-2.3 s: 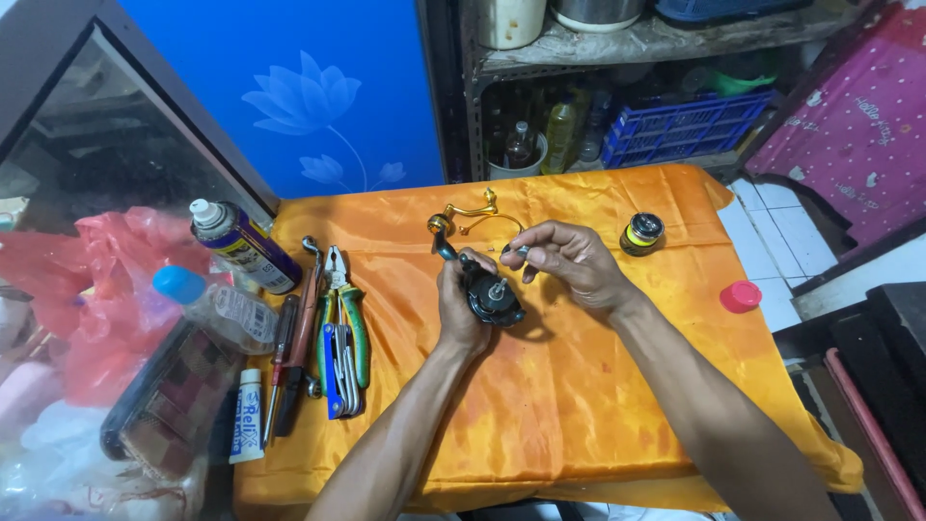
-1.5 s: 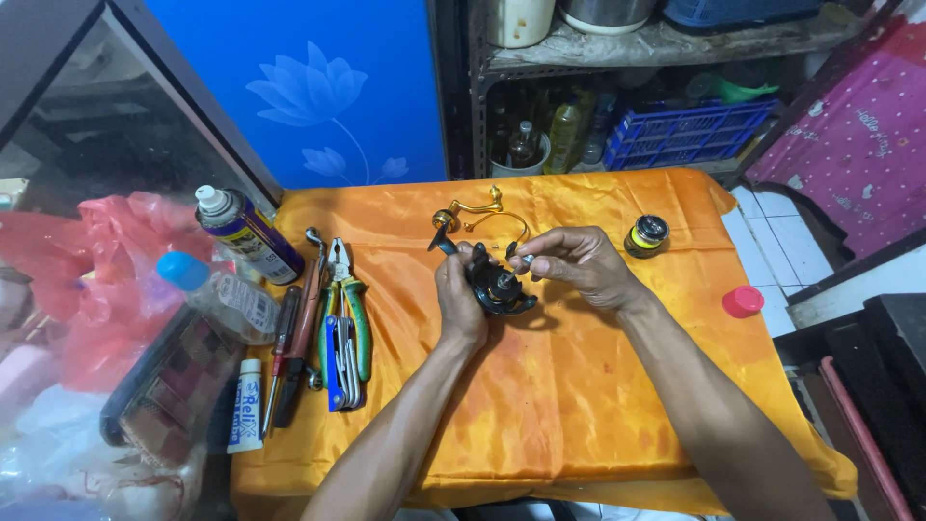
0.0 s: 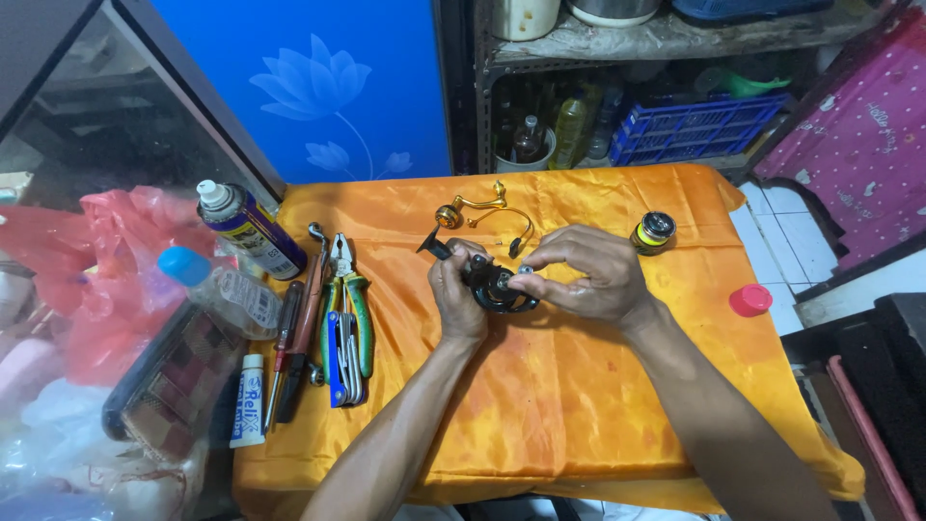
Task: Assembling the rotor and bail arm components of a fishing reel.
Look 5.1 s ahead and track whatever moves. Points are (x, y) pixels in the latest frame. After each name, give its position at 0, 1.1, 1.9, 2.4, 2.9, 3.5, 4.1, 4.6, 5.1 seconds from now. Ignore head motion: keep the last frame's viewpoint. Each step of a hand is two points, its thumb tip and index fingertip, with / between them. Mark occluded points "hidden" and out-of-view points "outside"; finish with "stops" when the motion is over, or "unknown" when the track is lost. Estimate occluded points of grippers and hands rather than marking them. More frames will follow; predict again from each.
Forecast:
black fishing reel body: (493, 285) (490, 285) (495, 283) (510, 269) stops
small silver rotor nut: (525, 271) (503, 277) (506, 279) (526, 256) (528, 259) (523, 264) (525, 257) stops
left hand: (461, 248)/(486, 264) (479, 251)/(492, 261) (467, 246)/(489, 262) (481, 237)/(504, 254) (469, 236)/(493, 255) (468, 238)/(492, 250) (468, 236)/(489, 252) (473, 237)/(492, 251) (479, 234)/(498, 249)
right hand: (516, 277)/(524, 264) (517, 280)/(504, 269) (512, 280)/(508, 270) (528, 258)/(522, 251) (529, 267)/(524, 253) (523, 269)/(518, 258) (530, 262)/(523, 249) (534, 264)/(526, 252) (536, 265)/(531, 247)

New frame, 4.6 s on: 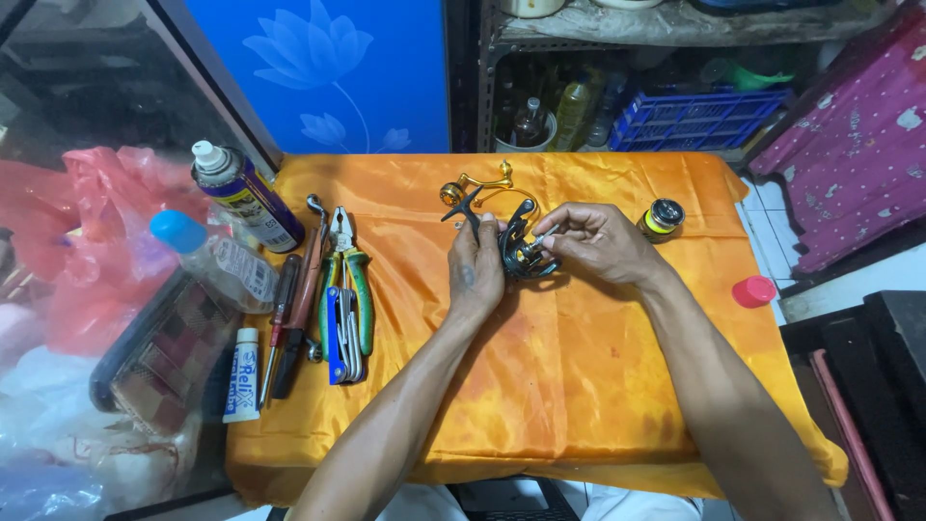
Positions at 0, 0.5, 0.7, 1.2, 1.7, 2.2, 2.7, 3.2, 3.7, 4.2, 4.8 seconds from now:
black fishing reel body: (521, 252) (522, 253) (523, 254) (525, 255) (527, 253) (526, 252) (524, 254) (528, 256) (521, 251) (498, 241) (497, 247)
left hand: (481, 215)/(499, 231) (489, 213)/(506, 229) (499, 221)/(508, 227) (498, 220)/(499, 232) (503, 218)/(501, 229) (498, 223)/(495, 235) (496, 226)/(488, 236) (507, 229)/(497, 239) (499, 227)/(491, 235) (463, 221)/(467, 225) (473, 220)/(491, 215)
right hand: (543, 246)/(535, 233) (546, 247)/(541, 228) (554, 234)/(549, 220) (558, 228)/(550, 219) (557, 230)/(548, 224) (551, 236)/(543, 229) (546, 239)/(538, 225) (548, 246)/(541, 229) (547, 246)/(537, 224) (531, 247)/(530, 220) (535, 247)/(528, 233)

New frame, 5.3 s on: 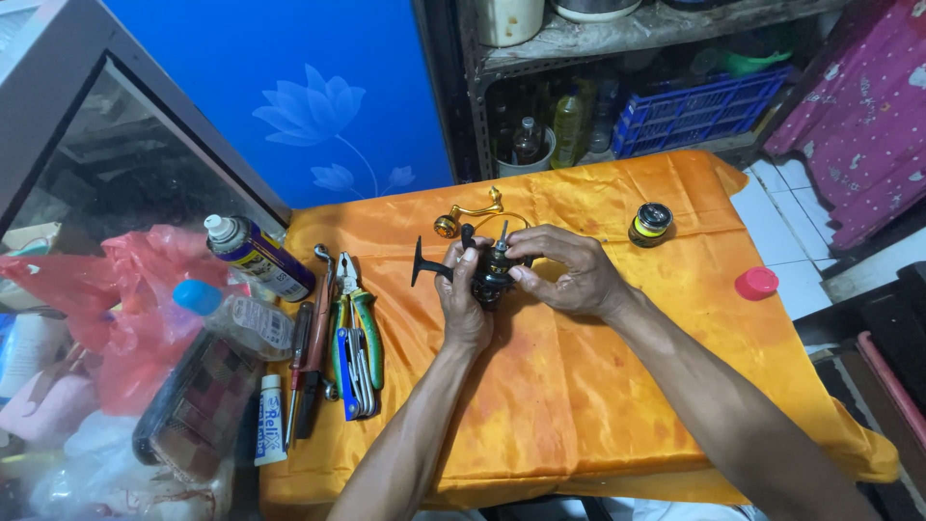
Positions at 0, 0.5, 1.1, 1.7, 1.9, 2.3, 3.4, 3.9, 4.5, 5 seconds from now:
small round toothed washer: hidden hidden (515, 249) (520, 247) (520, 248) (517, 247) (545, 241) stops
left hand: (468, 247)/(487, 242) (474, 248)/(490, 242) (488, 251)/(496, 241) (491, 251)/(498, 243) (490, 250)/(495, 242) (489, 250)/(495, 244) (469, 254)/(480, 251) (486, 257)/(492, 250) (473, 261)/(474, 256) (486, 260)/(486, 251)
right hand: (513, 269)/(506, 256) (513, 265)/(514, 229) (514, 258)/(513, 234) (523, 250)/(517, 223) (521, 253)/(518, 222) (518, 255)/(519, 220) (586, 196)/(584, 167) (521, 270)/(516, 255) (523, 263)/(517, 257) (530, 254)/(524, 248)

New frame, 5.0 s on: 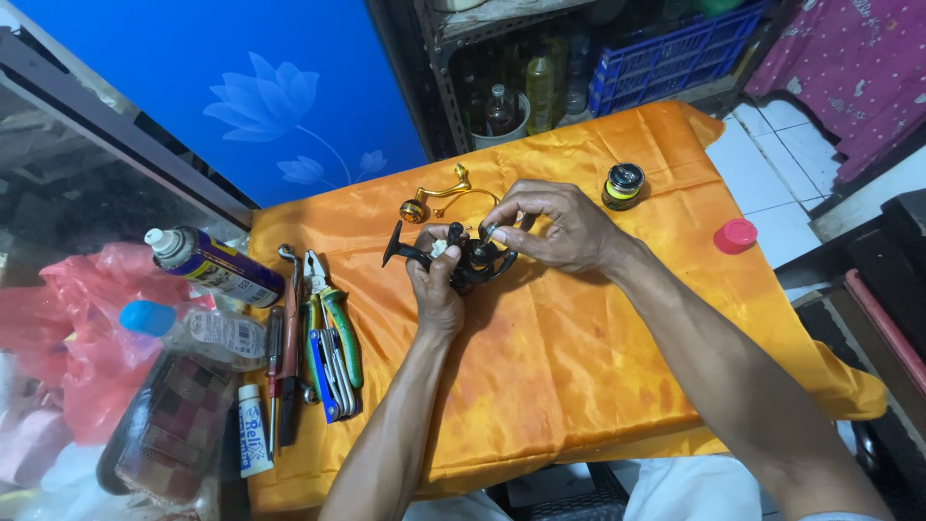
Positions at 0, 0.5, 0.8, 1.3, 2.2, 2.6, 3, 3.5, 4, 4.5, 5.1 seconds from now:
black fishing reel body: (475, 259) (465, 259) (433, 260) (420, 264) (437, 266) (438, 264) (449, 254) stops
left hand: (454, 244)/(454, 233) (439, 246)/(444, 236) (388, 245)/(424, 233) (373, 244)/(410, 242) (399, 245)/(426, 242) (399, 244)/(426, 239) (386, 247)/(440, 233) (420, 230)/(459, 214) (440, 234)/(462, 219) (437, 233)/(458, 224) (415, 237)/(456, 224)
right hand: (492, 234)/(487, 228) (522, 193)/(519, 184) (500, 241)/(497, 235) (498, 267)/(499, 259) (482, 258)/(486, 248) (487, 272)/(495, 260) (483, 238)/(477, 220) (483, 233)/(475, 223) (483, 236)/(476, 223) (480, 244)/(471, 231) (488, 242)/(483, 230)

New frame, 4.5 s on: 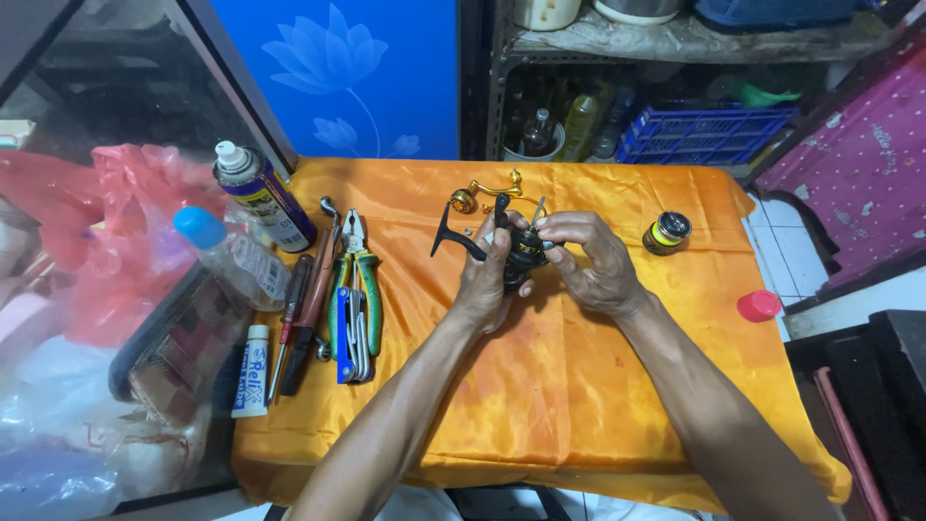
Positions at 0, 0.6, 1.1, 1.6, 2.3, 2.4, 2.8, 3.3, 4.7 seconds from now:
small silver rotor nut: (547, 245) (559, 245) (564, 232) (558, 224) (561, 227) (560, 229) (563, 235) (542, 254) (530, 247)
left hand: (508, 226)/(523, 223) (488, 224)/(520, 223) (489, 224)/(511, 228) (507, 225)/(515, 236) (506, 226)/(508, 235) (510, 226)/(512, 236) (519, 231)/(518, 239) (515, 236)/(518, 243) (485, 219)/(511, 233)
right hand: (547, 248)/(541, 232) (558, 248)/(555, 234) (566, 237)/(559, 220) (564, 224)/(549, 216) (565, 231)/(558, 217) (564, 232)/(557, 219) (565, 238)/(563, 229) (545, 256)/(536, 246) (549, 258)/(535, 238)

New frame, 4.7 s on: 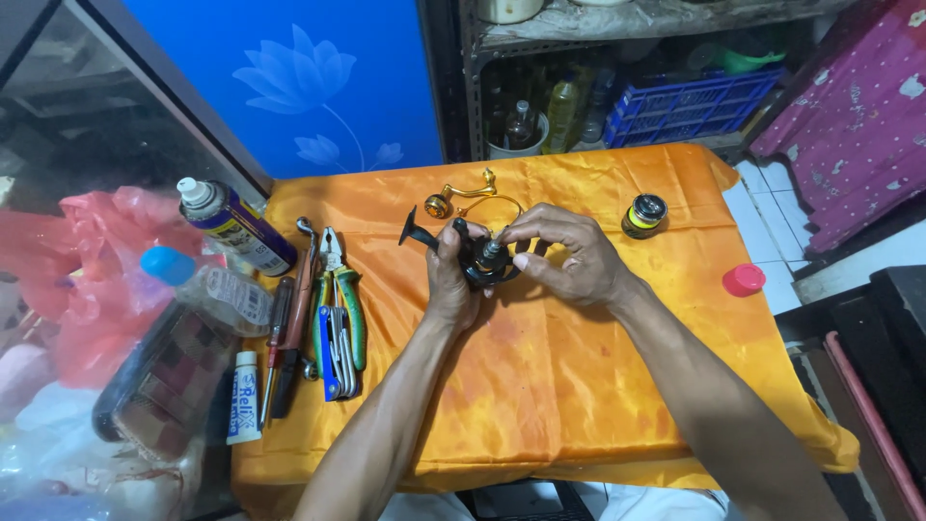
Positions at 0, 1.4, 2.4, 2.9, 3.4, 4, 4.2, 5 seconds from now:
black fishing reel body: (486, 259) (479, 250) (456, 267) stops
small silver rotor nut: (493, 247) (485, 233) (461, 268) (461, 266) (462, 266) (473, 259) (478, 258) (466, 263)
left hand: (452, 223)/(482, 234) (426, 217)/(478, 233) (392, 234)/(452, 244) (392, 234)/(447, 244) (397, 232)/(447, 243) stops
right hand: (513, 256)/(498, 239) (501, 252)/(496, 221) (473, 298)/(465, 265) (475, 298)/(467, 267) (477, 296)/(467, 265) (481, 292)/(475, 258) (490, 287)/(481, 258) (478, 294)/(472, 258)

